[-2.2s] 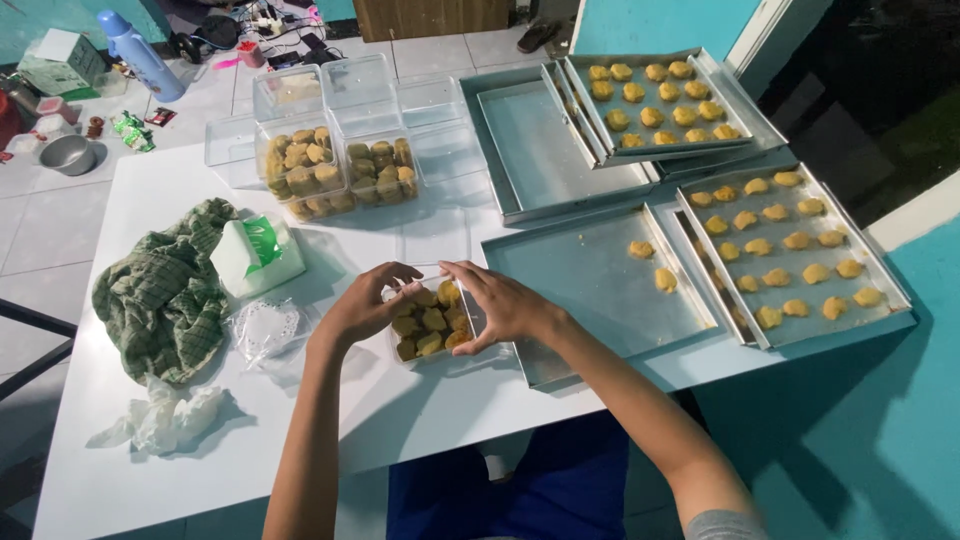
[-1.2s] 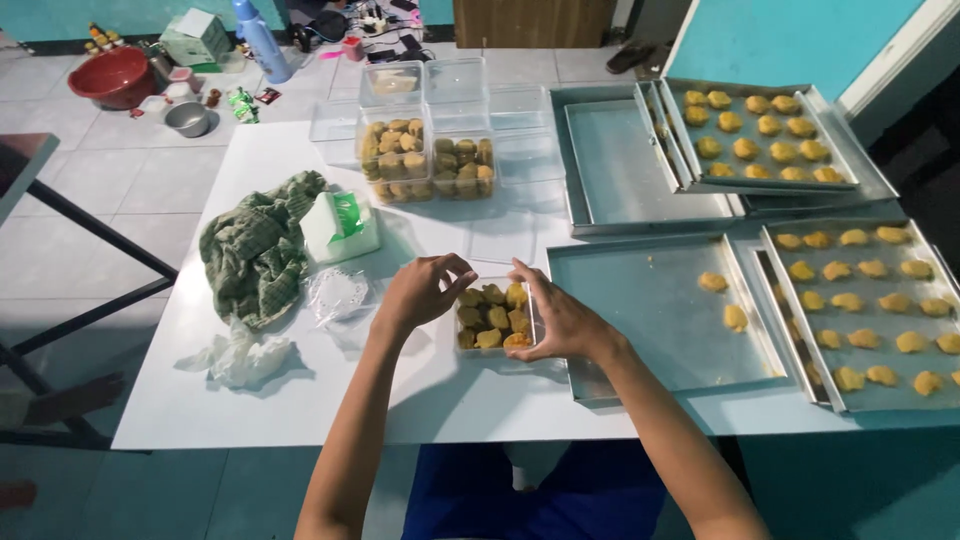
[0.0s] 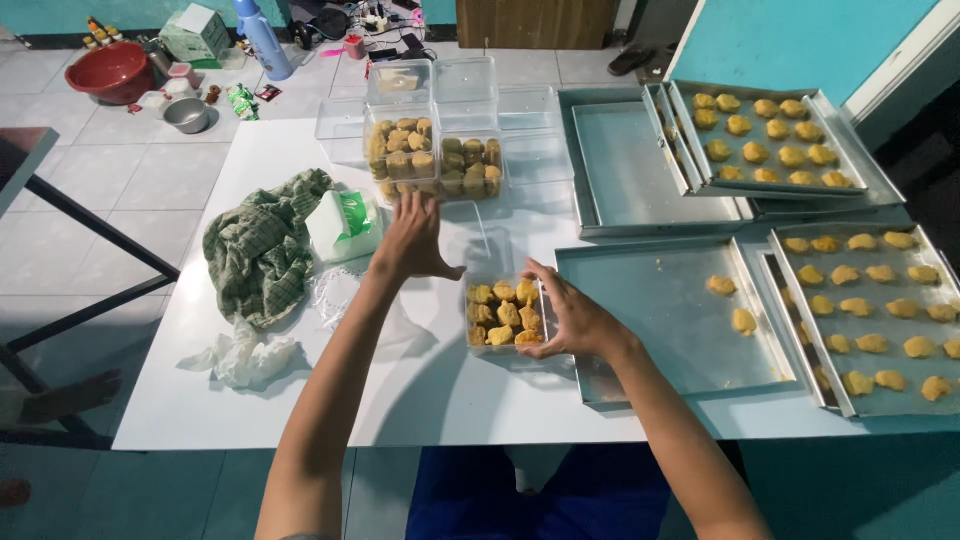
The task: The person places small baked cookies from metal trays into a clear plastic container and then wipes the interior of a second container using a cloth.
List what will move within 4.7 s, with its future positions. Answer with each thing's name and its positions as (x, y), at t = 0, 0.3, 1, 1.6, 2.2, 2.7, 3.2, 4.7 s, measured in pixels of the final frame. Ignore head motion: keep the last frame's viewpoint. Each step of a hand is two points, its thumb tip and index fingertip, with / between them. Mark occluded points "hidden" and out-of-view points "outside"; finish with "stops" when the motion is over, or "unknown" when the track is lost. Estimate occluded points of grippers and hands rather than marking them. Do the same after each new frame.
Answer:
clear container of cookies: (504, 314) (504, 307) (511, 272) stops
clear plastic lid: (454, 239) (427, 250) (435, 279) (469, 261) (492, 246) (489, 257) stops
white tissue sheet: (327, 216) (327, 216) (327, 216) (327, 216) (327, 216) (327, 216) (303, 204) (336, 256)
left hand: (462, 277)/(440, 204) (436, 292)/(420, 205) (403, 294)/(440, 223) (435, 303)/(474, 246) (412, 256)/(419, 246) (281, 239)/(263, 207) (277, 202)/(278, 191) (357, 261)/(333, 257)
right hand: (524, 356)/(529, 260) (522, 350)/(531, 256) (531, 290)/(540, 251) (494, 247)/(490, 239) (531, 225)/(524, 226) (524, 235)/(519, 237) stops

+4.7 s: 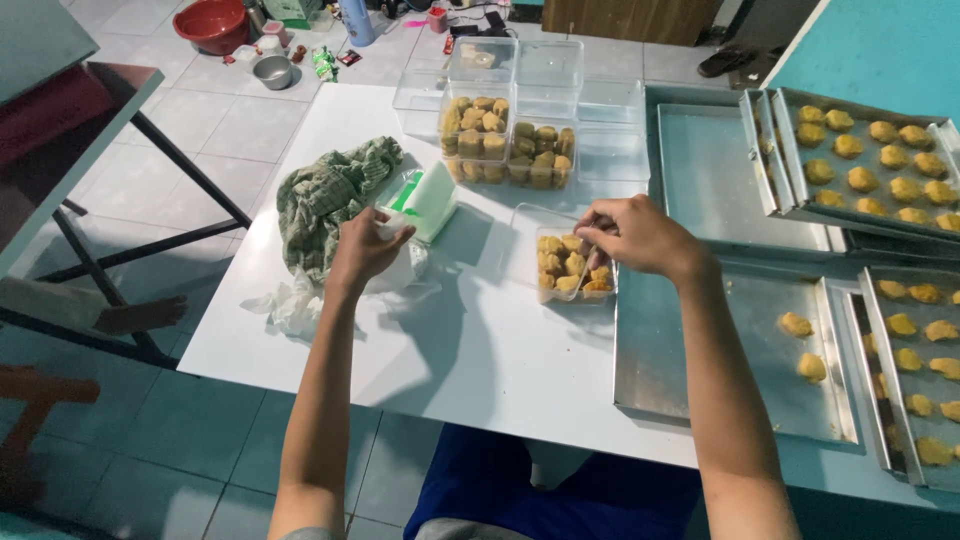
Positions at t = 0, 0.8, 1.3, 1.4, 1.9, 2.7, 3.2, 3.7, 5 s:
clear plastic lid: (550, 251) (537, 257) (549, 248) (551, 246) (552, 222) (555, 188) (560, 249) (552, 222) (568, 190)
white tissue sheet: (393, 225) (420, 181) (491, 239) (488, 236) (485, 227) (471, 200) (507, 214) (486, 197) (546, 234)
left hand: (412, 233)/(389, 226) (453, 180)/(440, 176) (508, 232)/(501, 208) (507, 224)/(499, 199) (504, 219)/(492, 195) (495, 202)/(472, 173) (525, 205)/(522, 171) (499, 189)/(496, 160) (515, 223)/(554, 214)
right hand: (585, 234)/(581, 235) (578, 239)/(570, 240) (582, 236)/(578, 236) (585, 236)/(582, 239) (594, 218)/(583, 218) (612, 193)/(594, 185) (566, 238)/(564, 233) (570, 237)/(575, 221) (605, 192)/(611, 199)

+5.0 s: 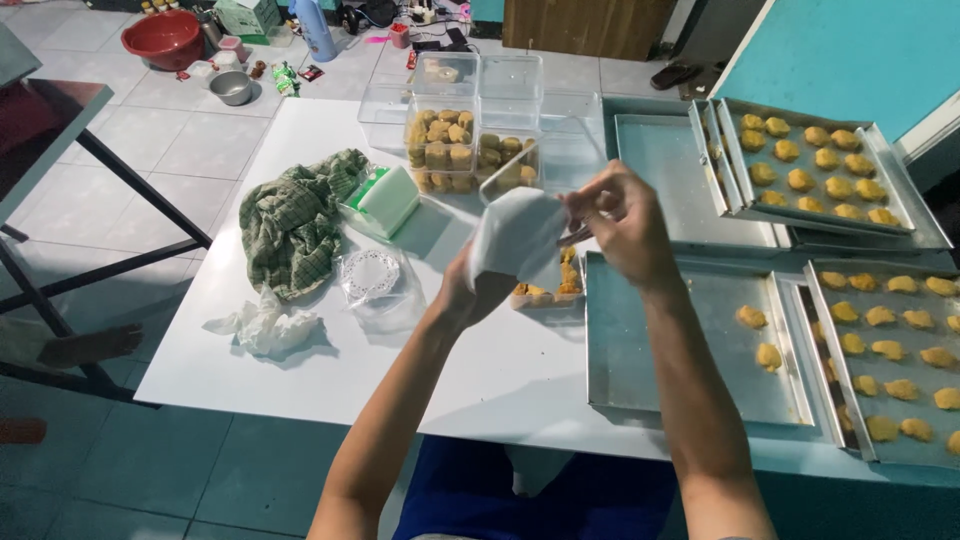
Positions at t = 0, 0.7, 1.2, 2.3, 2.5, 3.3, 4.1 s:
clear plastic lid: (537, 195) (532, 224) (521, 225) (536, 241) (527, 242) (536, 248) (499, 255)
white tissue sheet: (518, 237) (512, 223) (512, 228) (547, 266) (567, 228) (569, 214) (539, 206)
left hand: (487, 228)/(525, 218) (444, 211)/(529, 223) (502, 247)/(490, 205) (558, 286)/(525, 167) (546, 295)/(522, 176) (490, 256)/(529, 196) (479, 304)/(476, 176)
right hand: (571, 196)/(577, 201) (551, 219)/(581, 153) (554, 227)/(565, 221) (556, 249)/(538, 255) (589, 228)/(577, 215) (560, 200)/(561, 181) (505, 261)/(511, 258)

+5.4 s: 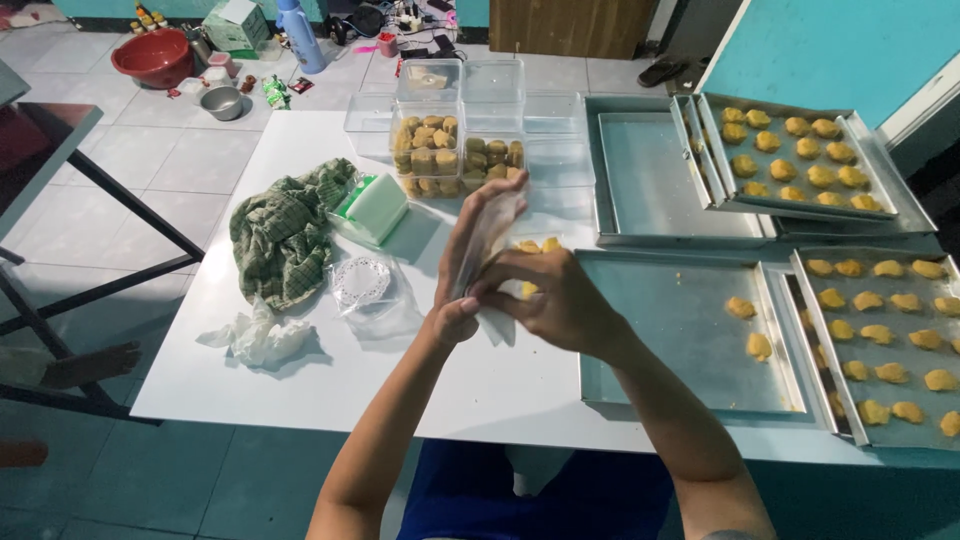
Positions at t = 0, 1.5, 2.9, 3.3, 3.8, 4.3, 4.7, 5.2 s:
clear plastic lid: (483, 245) (486, 260) (518, 252) (529, 255) (533, 258) (605, 209) (606, 191) (543, 187)
white tissue sheet: (492, 270) (504, 238) (538, 206) (538, 235) (518, 266) (611, 231) (612, 240) (600, 203)
left hand: (477, 313)/(477, 194) (539, 311)/(449, 204) (572, 318)/(493, 162) (566, 346)/(517, 173) (588, 341)/(531, 183) (585, 271)/(584, 136) (565, 285)/(543, 95) (520, 173)/(557, 84)
right hand: (479, 300)/(481, 294) (635, 203)/(532, 215) (509, 309)/(505, 256) (561, 350)/(505, 271) (522, 322)/(504, 226) (623, 236)/(630, 213) (635, 216)/(636, 205) (633, 203)/(634, 180)

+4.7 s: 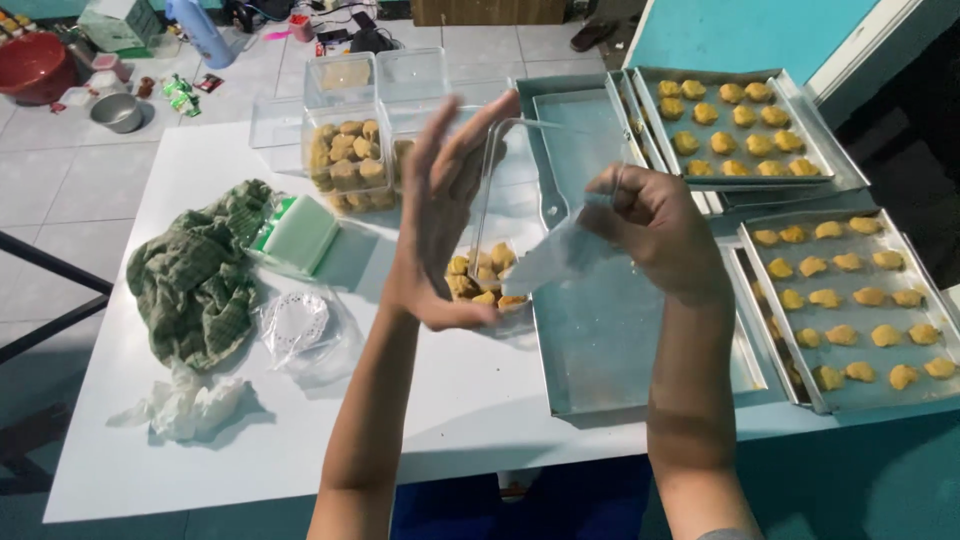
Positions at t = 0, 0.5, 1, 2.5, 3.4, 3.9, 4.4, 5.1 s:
clear plastic lid: (547, 202) (477, 199) (462, 236) (471, 232) (466, 219) (457, 209) (461, 214) (468, 201)
white tissue sheet: (562, 249) (545, 204) (484, 215) (500, 205) (537, 155) (492, 174) (491, 197) (492, 185)
left hand: (511, 326)/(453, 102) (442, 198)/(474, 80) (368, 258)/(460, 102) (452, 300)/(483, 92) (386, 266)/(499, 105) (372, 258)/(502, 110) (370, 262)/(517, 119) (397, 220)/(478, 157)
right hand: (583, 221)/(584, 206) (580, 202)/(579, 175) (452, 304)/(444, 264) (471, 357)/(456, 247) (491, 260)/(494, 171) (459, 295)/(448, 224) (456, 327)/(442, 251) (459, 300)/(440, 236)

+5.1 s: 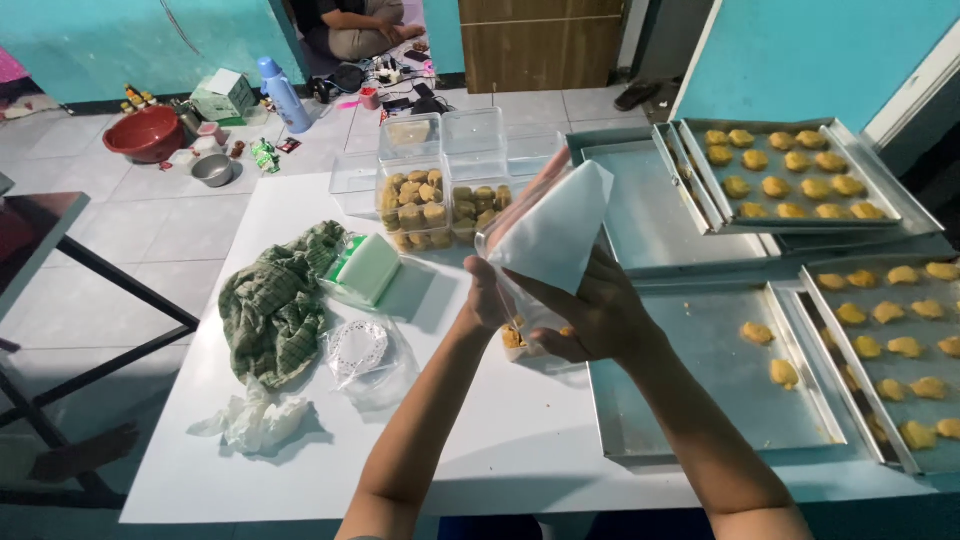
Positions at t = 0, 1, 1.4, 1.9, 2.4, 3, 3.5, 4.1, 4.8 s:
clear plastic lid: (525, 249) (533, 275) (535, 266) (511, 257) (540, 272) (565, 255) (537, 250) (546, 240) (554, 255)
white tissue sheet: (555, 233) (553, 247) (544, 250) (558, 234) (564, 242) (601, 211) (579, 202) (582, 222) (618, 174)
left hand: (463, 265)/(533, 211) (476, 328)/(580, 188) (475, 303)/(563, 168) (436, 281)/(539, 162) (511, 315)/(568, 169) (557, 350)/(568, 163) (559, 353)/(555, 176) (530, 265)/(552, 208) (552, 274)/(577, 224)
right hand: (525, 335)/(507, 277) (520, 350)/(506, 285) (515, 354)/(500, 279) (528, 347)/(521, 238) (537, 371)/(533, 240) (584, 326)/(575, 239) (566, 313)/(555, 219) (584, 244)/(600, 199) (590, 243)/(611, 214)

